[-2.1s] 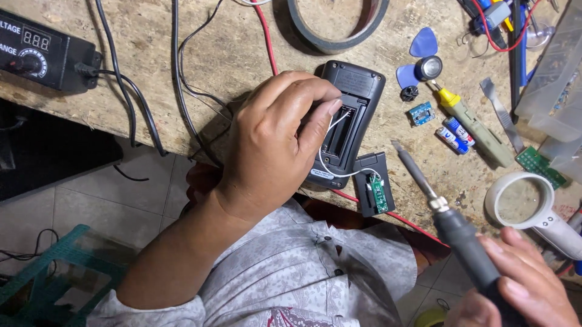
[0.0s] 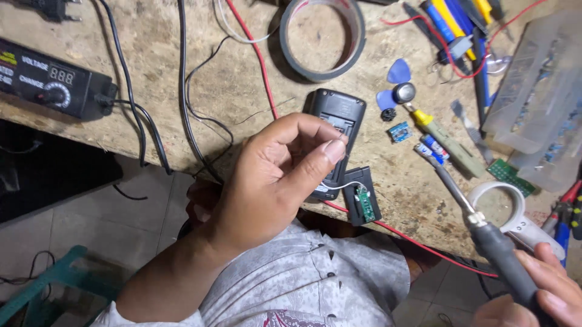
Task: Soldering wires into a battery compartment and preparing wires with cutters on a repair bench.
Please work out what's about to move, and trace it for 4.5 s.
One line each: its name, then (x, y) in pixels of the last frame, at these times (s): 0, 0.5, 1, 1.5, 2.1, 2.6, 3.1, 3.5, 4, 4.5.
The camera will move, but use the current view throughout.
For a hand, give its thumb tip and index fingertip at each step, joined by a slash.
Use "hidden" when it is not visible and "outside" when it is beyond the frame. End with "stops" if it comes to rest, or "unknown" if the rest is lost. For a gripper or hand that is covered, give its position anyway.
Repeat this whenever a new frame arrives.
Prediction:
blue-handled cutters: (557, 227) (557, 227) (557, 227) (557, 227) (557, 227) (557, 227) (557, 227) (557, 218) (510, 232) (446, 252)
small resistor: (345, 136) (379, 184) (413, 216) (444, 248) (428, 249) (431, 245) (402, 189) (422, 190) (462, 214) (474, 232)
left hand: (340, 149)/(341, 145) (375, 183)/(374, 177) (411, 211)/(408, 214) (437, 245)/(434, 246) (425, 249)/(431, 242) (427, 242)/(426, 238) (396, 188)/(396, 187) (415, 186)/(416, 181) (449, 210)/(452, 205) (460, 231)/(462, 225)

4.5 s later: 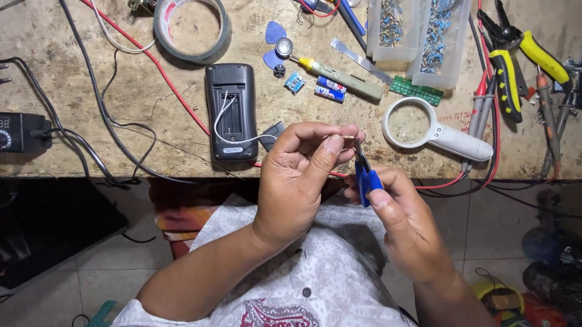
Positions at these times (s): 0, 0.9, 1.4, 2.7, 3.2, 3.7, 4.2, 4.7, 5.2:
blue-handled cutters: (366, 174) (370, 171) (378, 167) (386, 168) (387, 168) (396, 162) (472, 97) (475, 104) (475, 104)
small resistor: (348, 137) (355, 133) (345, 123) (361, 141) (364, 143) (361, 143) (289, 183) (121, 154) (115, 121)
thin solder wire: (150, 134) (150, 134) (150, 134) (150, 134) (150, 134) (150, 134) (150, 134) (150, 134) (148, 108)
left hand: (335, 140)/(339, 135) (342, 135)/(345, 128) (335, 121)/(338, 118) (356, 150)/(364, 135) (358, 149)/(366, 137) (358, 149)/(365, 131) (286, 186)/(282, 183) (122, 166)/(114, 146) (122, 132)/(97, 110)
right hand: (378, 195)/(359, 193) (381, 183)/(363, 185) (391, 174)/(374, 180) (394, 182)/(385, 185) (397, 181)/(390, 183) (408, 171)/(394, 177) (463, 106)/(476, 103) (322, 166)/(331, 154) (162, 102)/(158, 103)

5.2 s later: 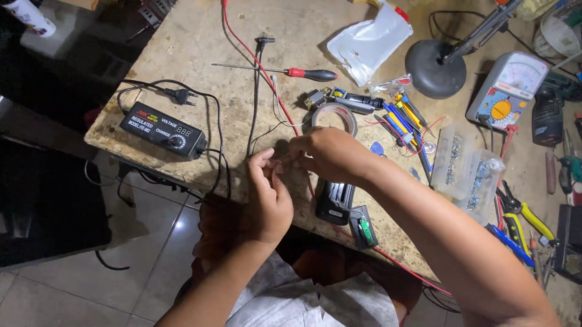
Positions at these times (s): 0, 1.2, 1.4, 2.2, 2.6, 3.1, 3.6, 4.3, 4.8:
soldering iron: hidden outside outside outside outside outside outside outside (487, 225)
small resistor: (276, 163) (288, 167) (292, 163) (260, 160) (276, 157) (275, 158) (278, 161) (289, 165) (306, 161)
thin solder wire: (287, 162) hidden hidden hidden hidden hidden hidden hidden (288, 189)
left hand: (273, 172)/(272, 153) (282, 167)/(286, 159) (286, 163)/(289, 157) (258, 163)/(254, 154) (272, 161)/(266, 154) (270, 163)/(266, 156) (273, 164)/(268, 158) (284, 167)/(279, 161) (302, 168)/(298, 163)
right hand: (301, 162)/(297, 161) outside outside outside outside outside outside outside (519, 249)/(500, 227)

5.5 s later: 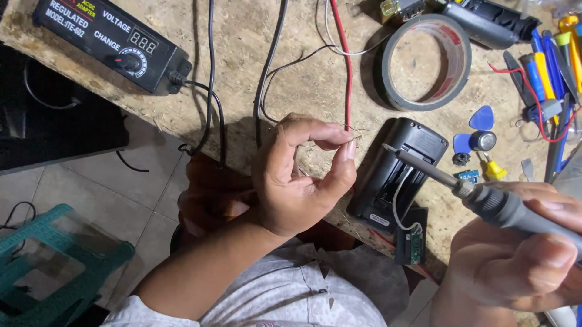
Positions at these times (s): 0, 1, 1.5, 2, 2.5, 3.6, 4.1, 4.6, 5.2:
soldering iron: (505, 209) (484, 203) (479, 200) (476, 197) (479, 200) hidden hidden hidden (522, 202)
thin solder wire: (314, 148) (314, 148) (314, 148) (314, 148) (314, 148) (320, 140) (321, 139) (324, 143) (324, 143)
left hand: (347, 147)/(335, 132) (349, 144)/(335, 131) (347, 142)/(334, 130) (346, 142)/(331, 126) (347, 143)/(330, 126) (311, 172)/(317, 171) (318, 169)/(328, 164) (321, 171)/(329, 181) (342, 138)/(344, 128)
right hand: (564, 241)/(532, 211) (512, 234)/(515, 204) (510, 228)/(514, 203) (504, 222)/(510, 198) (513, 234)/(520, 206) unknown

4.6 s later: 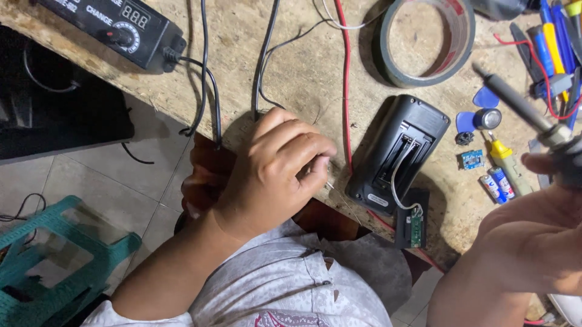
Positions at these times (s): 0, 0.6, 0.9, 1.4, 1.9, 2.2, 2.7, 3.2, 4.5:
soldering iron: hidden (532, 175) (506, 184) (491, 175) (487, 174) (484, 171) (483, 169) (482, 168) outside
small resistor: hidden (349, 107) (358, 107) (362, 107) (362, 105) (362, 104) (362, 104) (363, 102) (375, 126)
left hand: (321, 148)/(328, 156) (342, 110)/(343, 98) (350, 115)/(338, 86) (356, 117)/(335, 87) (356, 115)/(334, 83) (355, 114)/(333, 83) (355, 113)/(330, 84) (356, 113)/(331, 82) (366, 129)/(345, 114)

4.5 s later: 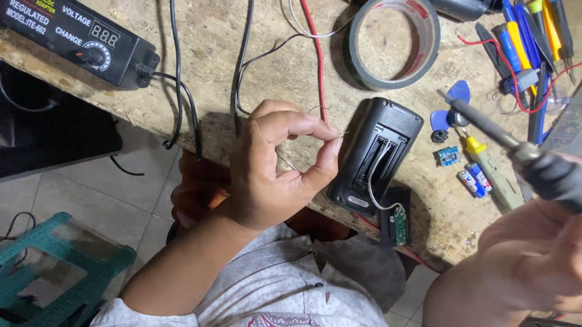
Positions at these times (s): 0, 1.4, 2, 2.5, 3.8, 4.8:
soldering iron: (555, 177) (447, 170) (444, 168) (444, 170) outside hidden
small resistor: (343, 134) (329, 112) (329, 113) (329, 115) (335, 134) (382, 176)
left hand: (335, 137)/(311, 124) (323, 125)/(293, 104) (323, 124)/(295, 102) (323, 126)/(296, 102) (323, 141)/(288, 121) (370, 176)/(353, 161)
right hand: (577, 222)/(530, 183) (464, 190)/(481, 167) (463, 187)/(478, 165) (460, 188)/(477, 167) outside outside

